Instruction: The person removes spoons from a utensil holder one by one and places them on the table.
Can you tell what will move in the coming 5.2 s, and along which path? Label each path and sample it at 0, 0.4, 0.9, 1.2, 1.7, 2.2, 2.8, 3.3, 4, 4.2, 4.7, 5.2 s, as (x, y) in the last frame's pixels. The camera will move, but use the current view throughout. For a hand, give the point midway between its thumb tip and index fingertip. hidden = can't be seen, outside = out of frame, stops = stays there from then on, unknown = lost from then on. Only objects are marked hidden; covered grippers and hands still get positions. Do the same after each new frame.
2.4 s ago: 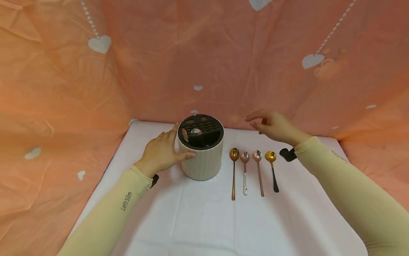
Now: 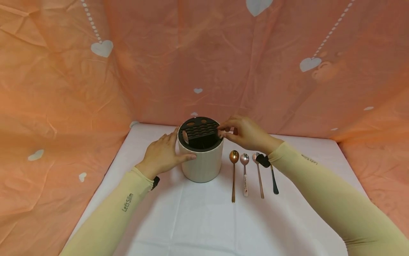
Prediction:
silver spoon with plain white handle: (219, 134) (218, 134) (219, 135) (219, 135) (215, 135) (227, 125) (264, 135) (284, 163) (291, 174) stops
right hand: (218, 133) (219, 136) (221, 138) (217, 135) (214, 131) (234, 105) (275, 117) (288, 146) (287, 158) (283, 158) stops

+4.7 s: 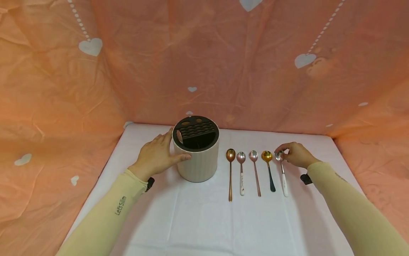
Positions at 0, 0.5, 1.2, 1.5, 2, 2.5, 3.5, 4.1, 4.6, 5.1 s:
silver spoon with plain white handle: (282, 171) (285, 172) (285, 171) (287, 172) (290, 182) stops
silver spoon with dark brown handle: (180, 137) (180, 137) (180, 137) (180, 137) (180, 137) (180, 137) (180, 137) (180, 137) (189, 133) (207, 133)
right hand: (276, 156) (276, 156) (277, 157) (279, 156) (283, 152) (274, 147) (212, 135) (182, 138) (191, 136) (205, 135)

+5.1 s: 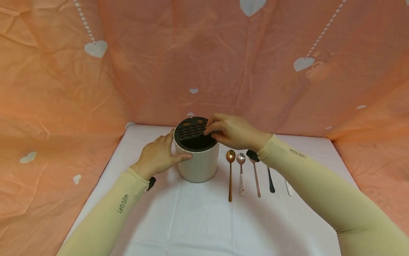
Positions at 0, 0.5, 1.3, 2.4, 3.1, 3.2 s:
silver spoon with dark brown handle: (208, 134) (207, 135) (204, 136) (203, 129) (243, 117) (247, 121)
right hand: (206, 135) (205, 135) (205, 130) (211, 115) (259, 95) (261, 97)

